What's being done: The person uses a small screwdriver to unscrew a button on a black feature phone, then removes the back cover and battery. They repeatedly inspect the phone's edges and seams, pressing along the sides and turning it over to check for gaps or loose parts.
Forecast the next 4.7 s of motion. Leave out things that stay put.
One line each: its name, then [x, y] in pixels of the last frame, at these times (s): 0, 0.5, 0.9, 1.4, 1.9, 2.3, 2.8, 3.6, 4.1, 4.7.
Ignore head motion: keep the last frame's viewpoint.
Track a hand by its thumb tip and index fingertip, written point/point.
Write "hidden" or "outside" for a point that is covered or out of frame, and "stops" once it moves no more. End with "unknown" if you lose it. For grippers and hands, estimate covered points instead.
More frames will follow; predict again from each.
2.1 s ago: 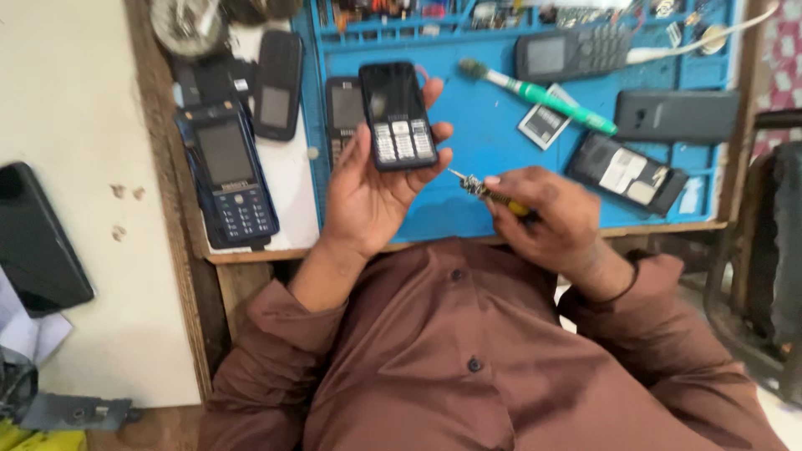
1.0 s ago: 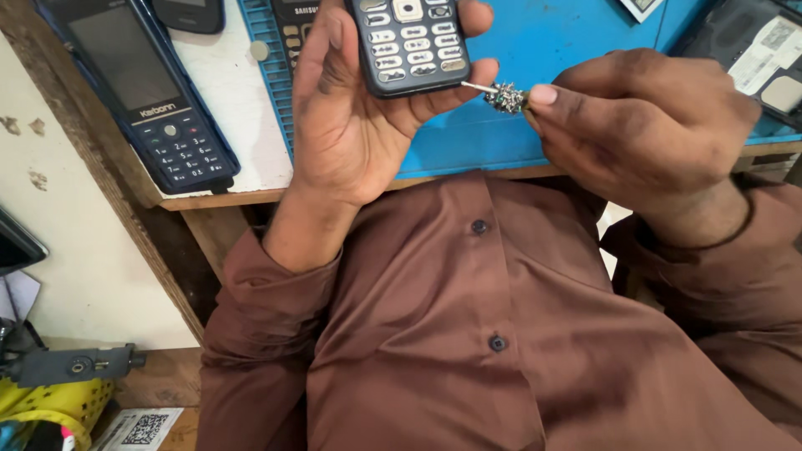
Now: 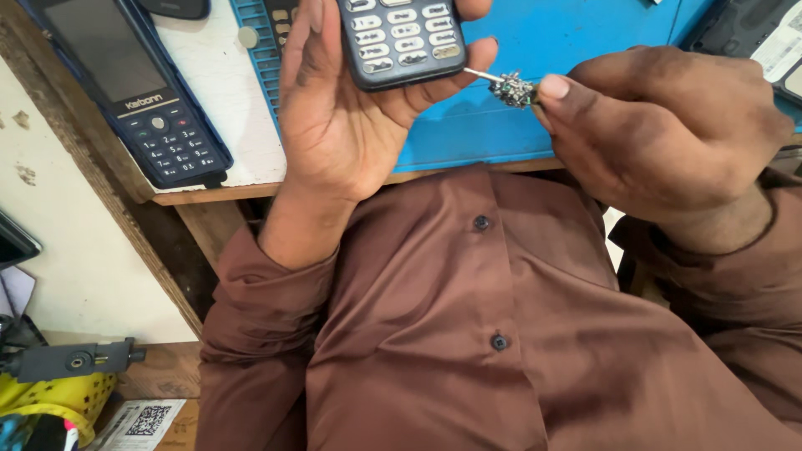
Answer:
black feature phone with silver keys: [401, 25] [401, 21] [396, 26] [403, 28] [415, 33] [421, 29] [427, 28] [417, 23] [428, 28] [406, 30]
yellow and black screwdriver: [535, 95] [535, 95] [533, 89] [568, 92] [577, 92] [556, 79] [549, 68] [541, 82] [520, 107] [526, 101]
left hand: [310, 14]/[394, 8] [305, 9]/[387, 5] [303, 17]/[380, 5] [317, 20]/[379, 3] [336, 28]/outside [341, 22]/[386, 12] [349, 25]/[397, 12] outside/[417, 8] [385, 6]/[426, 15] [352, 9]/[403, 24]
right hand: [547, 99]/[552, 90] [562, 99]/[556, 93] [563, 91]/[553, 86] [563, 93]/[542, 88] [570, 92]/[553, 84] [582, 79]/[583, 74] [582, 70]/[572, 66] [546, 75]/[541, 61] [508, 121]/[510, 94] [525, 104]/[525, 89]

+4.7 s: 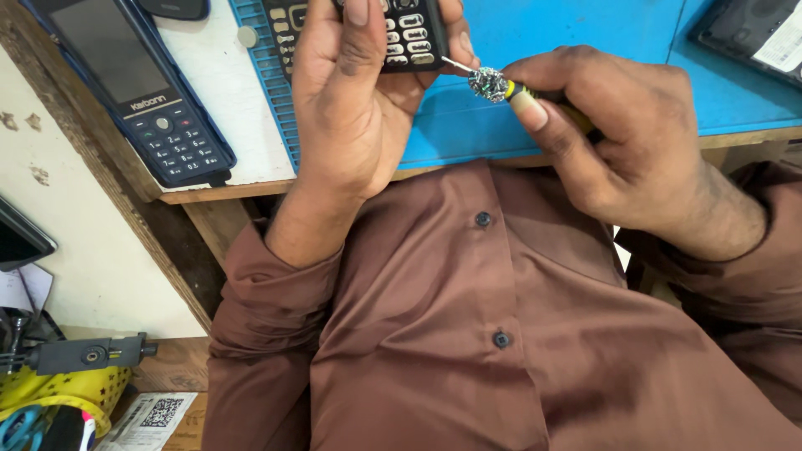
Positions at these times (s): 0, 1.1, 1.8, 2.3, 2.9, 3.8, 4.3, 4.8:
black feature phone with silver keys: [403, 28] [411, 23] outside outside outside [608, 61] [624, 45] [659, 19]
yellow and black screwdriver: [524, 98] [537, 77] [534, 33] [525, 57] [557, 48] [453, 142] [453, 142] [463, 124]
left hand: [350, 8]/[400, 22] outside [443, 77]/outside [482, 138]/outside [482, 97]/outside [533, 180]/[526, 72] [503, 180]/[500, 68] [471, 110]/[479, 88]
right hand: [523, 101]/[523, 85] [541, 88]/[538, 70] [544, 56]/outside [518, 70]/[514, 5] [545, 46]/outside [692, 95]/outside outside outside

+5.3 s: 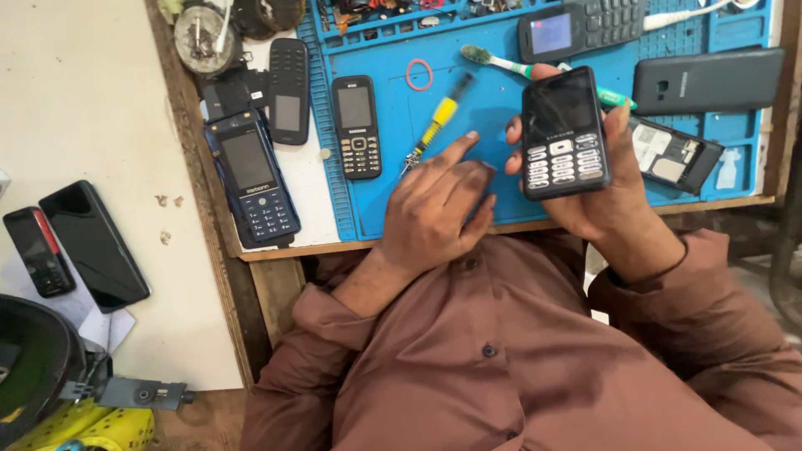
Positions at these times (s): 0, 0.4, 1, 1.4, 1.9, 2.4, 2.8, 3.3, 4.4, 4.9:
black feature phone with silver keys: [564, 133] [552, 142] [484, 154] [477, 157] [483, 169] [488, 167] [485, 161] [481, 167] [480, 194] [479, 191]
yellow and black screwdriver: [437, 123] [391, 109] stops
left hand: [491, 191]/[487, 172] [475, 184]/[470, 165] [505, 239]/[462, 118] [498, 218]/[463, 131] [498, 213]/[474, 159] [500, 207]/[459, 131] [479, 197]/[460, 128] [471, 200]/[463, 131] [487, 197]/[476, 157] [483, 192]/[471, 156]
right hand: [635, 112]/[544, 86] [612, 139]/[542, 81] [483, 207]/[497, 123] [499, 192]/[489, 146] [490, 210]/[491, 151] [512, 195]/[502, 172] [546, 168]/[516, 135] [537, 183]/[517, 142] [525, 226]/[491, 157] [524, 234]/[490, 152]

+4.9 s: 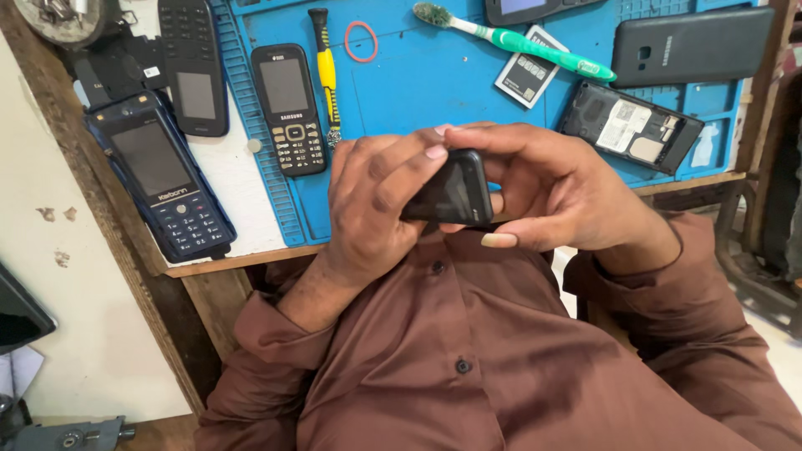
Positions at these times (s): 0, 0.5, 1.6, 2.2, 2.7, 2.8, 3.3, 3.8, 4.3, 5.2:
black feature phone with silver keys: [446, 188] [408, 160] [415, 164] [415, 167] [419, 168] [419, 168] [417, 167] [419, 165] [419, 163] [403, 156]
left hand: [449, 181]/[434, 148] [429, 163]/[394, 116] [445, 174]/[404, 121] [438, 173]/[406, 117] [440, 177]/[414, 120] [438, 182]/[413, 123] [439, 183]/[414, 123] [440, 184]/[415, 119] [436, 183]/[414, 118] [428, 175]/[393, 114]
right hand: [501, 240]/[459, 141] [532, 202]/[553, 194] [521, 238]/[562, 229] [506, 225]/[546, 227] [517, 229]/[555, 237] [518, 228]/[555, 235] [504, 213]/[552, 238] [483, 236]/[509, 243] [480, 230]/[517, 194] [492, 218]/[504, 214]

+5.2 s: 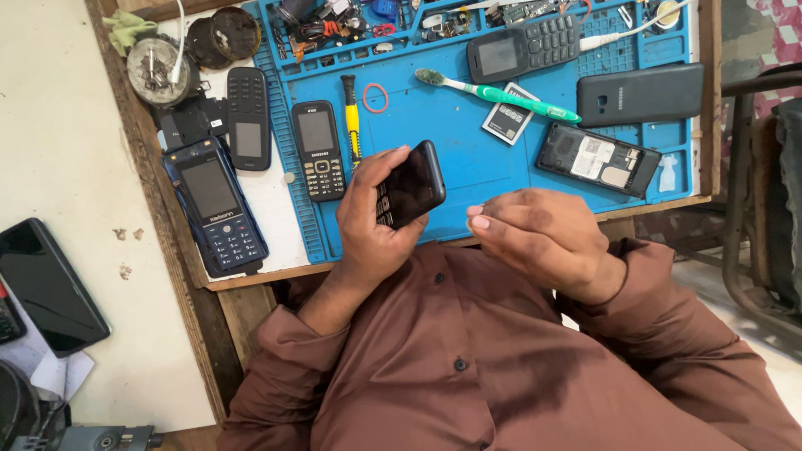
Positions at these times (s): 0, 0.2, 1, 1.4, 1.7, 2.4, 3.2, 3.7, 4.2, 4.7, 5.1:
black feature phone with silver keys: [409, 187] [409, 188] [420, 188] [422, 191] [424, 188] [438, 182] [464, 202] [478, 206] [465, 199] stops
left hand: [429, 204]/[400, 153] [431, 204]/[401, 153] [435, 200]/[408, 155] [438, 195]/[408, 157] [442, 200]/[409, 156] [453, 211]/[416, 161] [462, 221]/[458, 182] [468, 267]/[476, 193] [469, 249]/[449, 170] [472, 249]/[447, 165] [472, 245]/[443, 166]
right hand: [475, 227]/[477, 213] [465, 225]/[475, 215] [467, 208]/[489, 199] [471, 199]/[492, 198] [472, 201]/[479, 192] [488, 173]/[486, 164] [504, 186]/[491, 172] [522, 164]/[497, 158] [513, 227]/[471, 139] [517, 238]/[469, 151] [515, 223]/[464, 156]

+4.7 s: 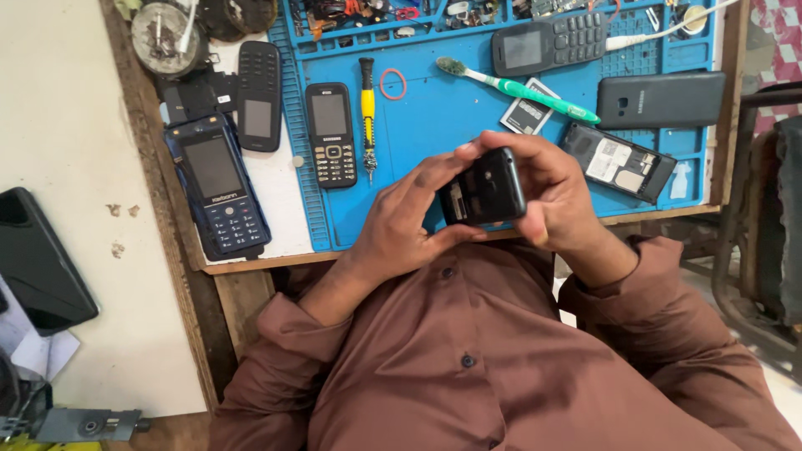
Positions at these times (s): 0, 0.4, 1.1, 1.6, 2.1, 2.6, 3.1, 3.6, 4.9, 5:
left hand: [484, 238]/[466, 150] [484, 233]/[461, 151] [491, 234]/[458, 156] [491, 234]/[460, 150] [489, 237]/[456, 160] [485, 236]/[452, 152] [482, 235]/[453, 147] [484, 224]/[450, 133] [482, 214]/[460, 149] [480, 213]/[462, 149]
right hand: [535, 228]/[488, 137] [536, 212]/[482, 142] [543, 209]/[482, 127] [544, 197]/[478, 129] [558, 197]/[470, 143] [553, 190]/[469, 141] [565, 167]/[473, 132] [544, 167]/[477, 122] [532, 156]/[485, 134] [533, 157]/[488, 134]

